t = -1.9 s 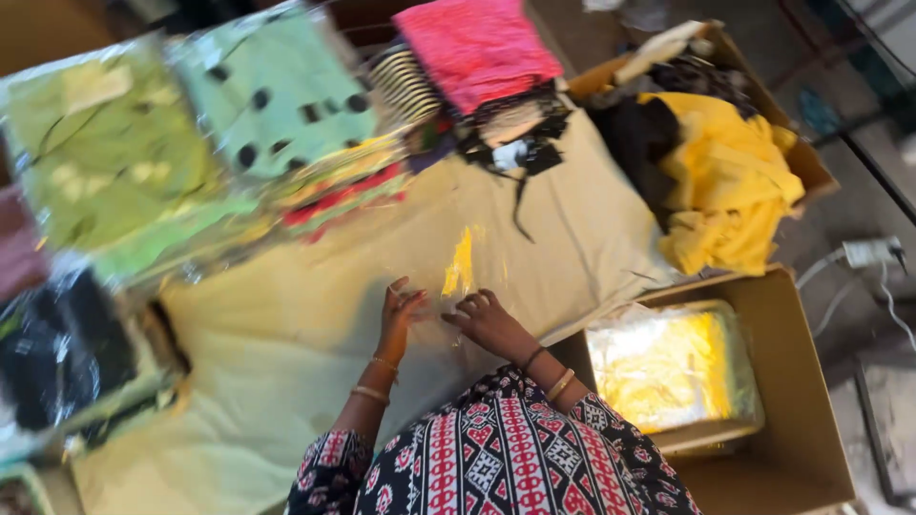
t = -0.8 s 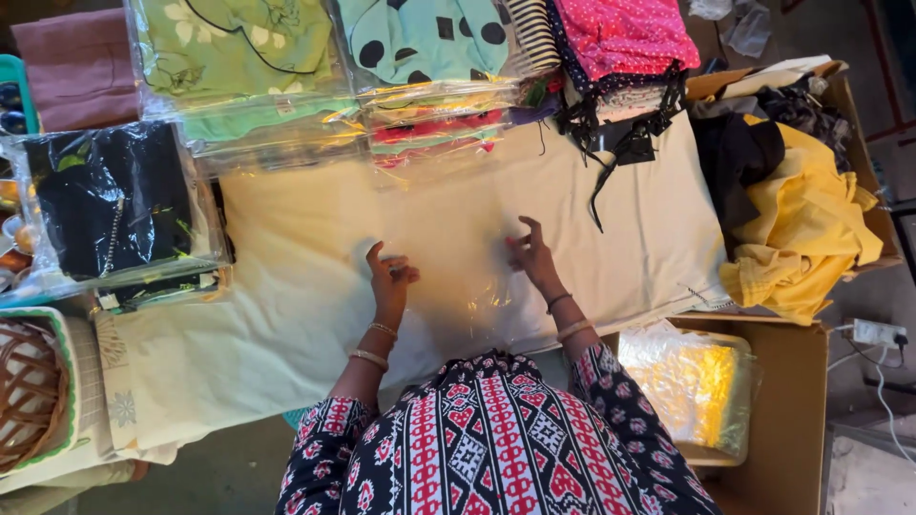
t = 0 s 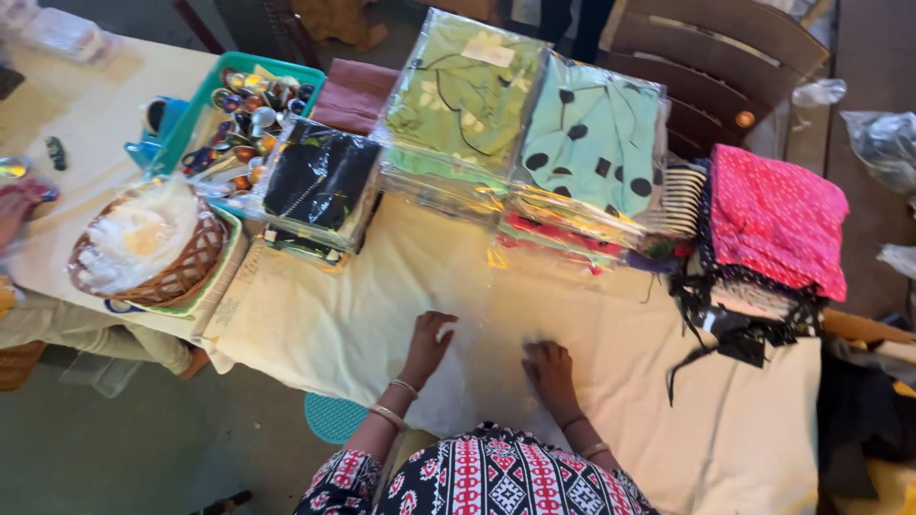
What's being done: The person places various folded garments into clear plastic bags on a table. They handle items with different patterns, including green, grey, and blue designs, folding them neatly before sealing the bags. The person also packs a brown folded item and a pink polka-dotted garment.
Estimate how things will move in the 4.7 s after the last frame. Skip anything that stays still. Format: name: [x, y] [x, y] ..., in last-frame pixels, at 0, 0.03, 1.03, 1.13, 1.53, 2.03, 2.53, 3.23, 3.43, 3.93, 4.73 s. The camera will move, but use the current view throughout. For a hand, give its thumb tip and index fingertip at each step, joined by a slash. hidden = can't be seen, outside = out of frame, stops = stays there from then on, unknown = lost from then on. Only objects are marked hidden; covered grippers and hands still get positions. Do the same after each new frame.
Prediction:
clear plastic bag: [518, 326] [521, 298] stops
folded brown garment: [355, 96] [355, 96] [355, 96] [355, 96] [356, 77] [355, 70] [359, 76] [326, 9] [305, 10] [414, 234] [526, 315]
left hand: [449, 332]/[453, 317] [443, 323]/[446, 311] [369, 138]/[373, 97] [370, 136]/[371, 106] [360, 135]/[368, 103] [363, 132]/[374, 96] [344, 91]/[344, 88] [307, 34]/[306, 19] [291, 20]/outside [380, 243]/[400, 223] [480, 332]/[479, 308]
right hand: [525, 364]/[527, 345] [524, 363]/[527, 344] [526, 367]/[528, 346] [527, 368]/[529, 347] [531, 372]/[533, 350] [532, 368]/[533, 347] [532, 371]/[535, 349] [535, 366]/[536, 344] [530, 359]/[531, 338] [516, 344]/[517, 328] [539, 348]/[578, 325]

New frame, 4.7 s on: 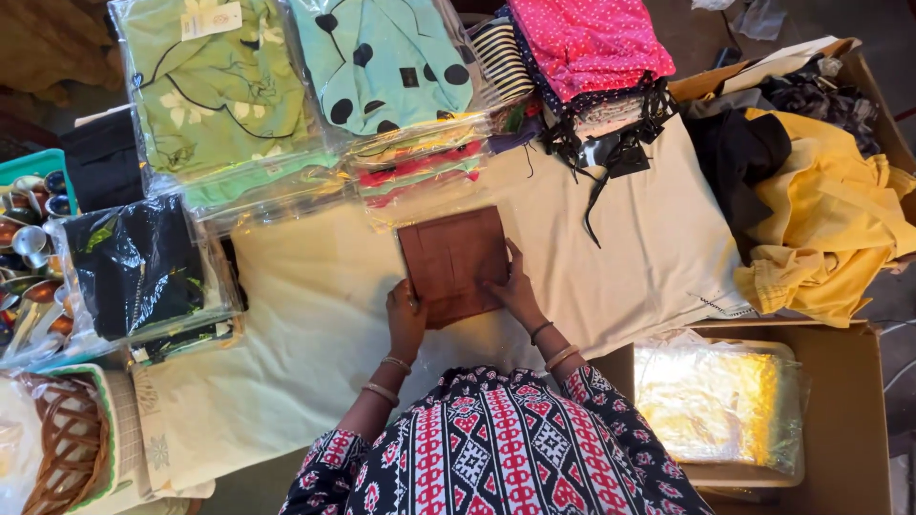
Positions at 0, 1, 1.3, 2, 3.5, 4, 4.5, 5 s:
clear plastic bag: [447, 272] [447, 272] [447, 272] [447, 272] [430, 261] [432, 267] [434, 267] [448, 271]
folded brown garment: [455, 265] [460, 262] [485, 258] [559, 288] [493, 317] [488, 291] [462, 251] [471, 261]
left hand: [426, 298]/[411, 276] [449, 281]/[453, 272] [444, 296]/[450, 285] [482, 324]/[479, 291] [479, 292]/[477, 292] [498, 321]/[508, 298] [518, 348]/[532, 326] [505, 347]/[520, 323]
right hand: [485, 282]/[509, 240] [456, 292]/[470, 274] [487, 272]/[495, 255] [558, 311]/[568, 304] [514, 365]/[510, 345] [504, 337]/[509, 327] [472, 285]/[480, 277] [482, 300]/[480, 279]

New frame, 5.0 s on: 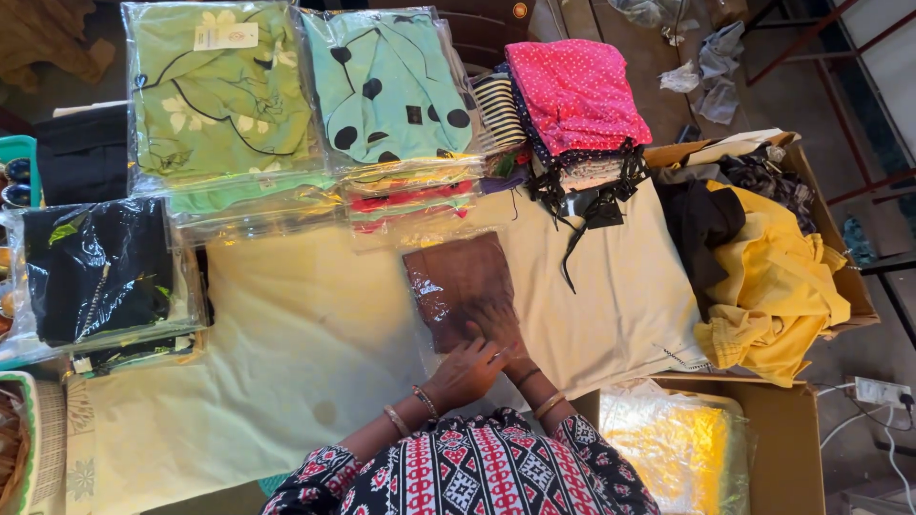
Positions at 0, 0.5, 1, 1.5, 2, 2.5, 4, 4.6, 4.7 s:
clear plastic bag: [447, 293] [448, 296] [449, 307] [453, 298] [455, 310] [459, 293] [455, 297] [463, 294] [462, 294]
left hand: [493, 372]/[509, 349] [468, 382]/[488, 358] [421, 389]/[422, 386] [414, 336]/[411, 333] [409, 360]/[412, 345] [399, 327]/[401, 325] [411, 342]/[401, 329] [469, 335]/[458, 291] [463, 337]/[443, 292]
right hand: [467, 325]/[466, 304] [436, 344]/[435, 310] [502, 389]/[502, 379] [507, 324]/[519, 305] [513, 343]/[512, 329] [519, 319]/[523, 315] [508, 313]/[517, 303] [477, 321]/[499, 284] [489, 327]/[513, 292]

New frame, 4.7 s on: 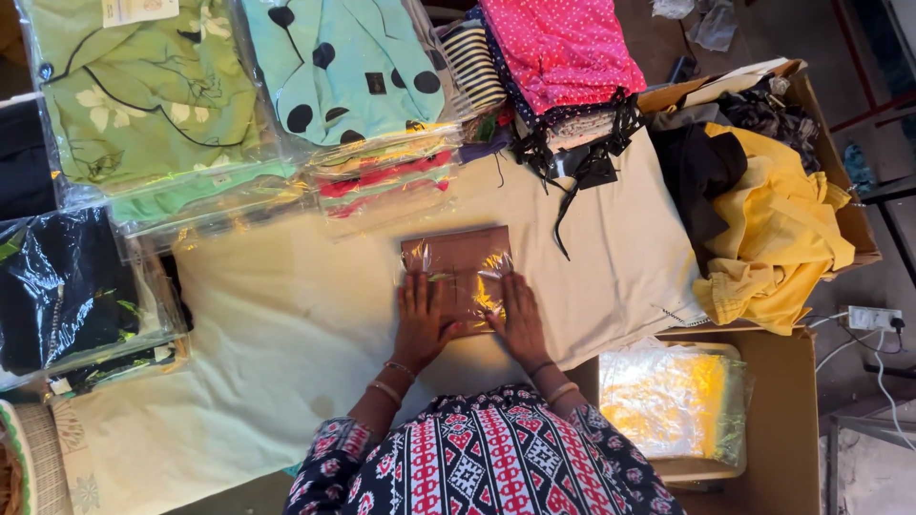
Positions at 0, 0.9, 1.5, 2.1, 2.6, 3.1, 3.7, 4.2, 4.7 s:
clear plastic bag: [457, 280] [470, 298] [237, 320] outside outside outside outside stops
folded brown garment: [457, 280] [470, 299] [233, 322] outside outside outside outside stops
left hand: [460, 324]/[437, 280] [424, 331]/[409, 322] [162, 395]/[155, 384] outside outside [26, 216]/outside [304, 327]/[298, 300] [374, 296]/[375, 261] [421, 313]/[427, 271]
right hand: [487, 313]/[510, 274] [518, 307]/[517, 295] [306, 338]/[311, 320] [20, 264]/outside [109, 292]/[73, 261] unknown

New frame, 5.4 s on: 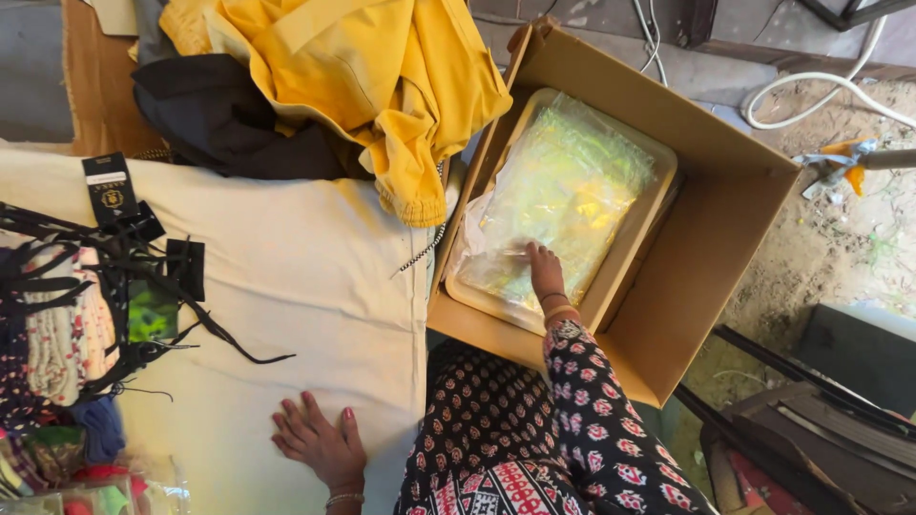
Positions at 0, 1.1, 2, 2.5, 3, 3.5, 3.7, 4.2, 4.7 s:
clear plastic bag: [555, 207] outside outside outside outside outside outside outside outside
left hand: [349, 410]/[305, 394] outside/[261, 501] [351, 503]/[326, 494] [372, 499]/[338, 497] outside/[337, 510] [362, 514]/[337, 509] outside outside outside
right hand: [537, 259]/[530, 243] outside [360, 419]/[324, 404] [358, 414]/[323, 396] [342, 374]/[337, 370] [336, 394]/[324, 381] [340, 390]/[325, 375] [330, 397]/[325, 386] [358, 392]/[346, 391]

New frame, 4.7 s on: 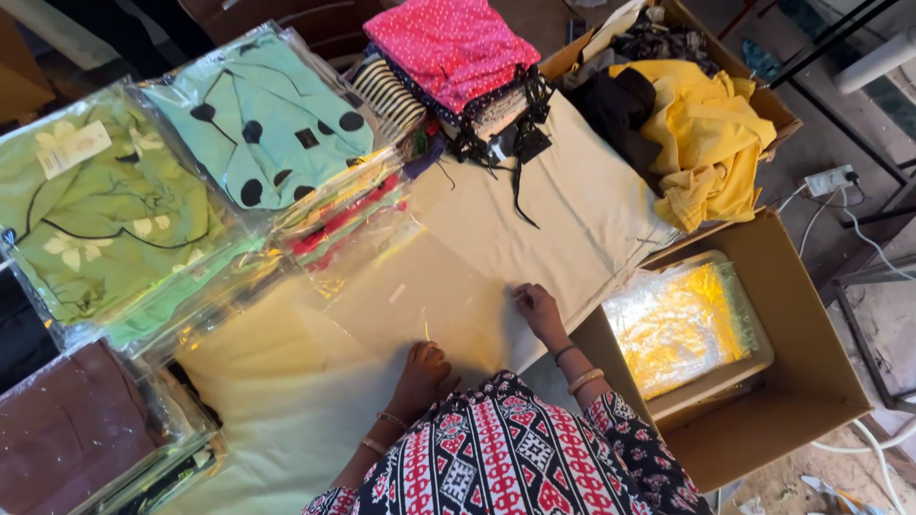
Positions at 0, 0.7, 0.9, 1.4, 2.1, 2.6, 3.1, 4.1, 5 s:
clear plastic bag: [412, 303] [415, 300] [415, 300] [415, 300] [415, 300] [415, 300] [415, 300] [415, 300] [389, 298]
pink polka-dotted garment: [451, 49] [451, 49] [488, 35] [494, 28] [525, 26] [474, 279] [467, 290] [551, 297] [519, 324]
left hand: [457, 379]/[445, 372] [456, 380]/[460, 344] [453, 379]/[457, 344] [454, 378]/[458, 343] [451, 372]/[456, 340] [448, 342]/[441, 322] [466, 326]/[434, 293] [450, 354]/[443, 340] [439, 354]/[442, 342]
right hand: [519, 302]/[516, 294] [471, 118]/[480, 67] [465, 115]/[470, 61] [484, 79]/[484, 70] [575, 40]/[563, 20] [500, 329]/[493, 316] [500, 281]/[502, 263] [559, 325]/[569, 294] [552, 359]/[549, 329]

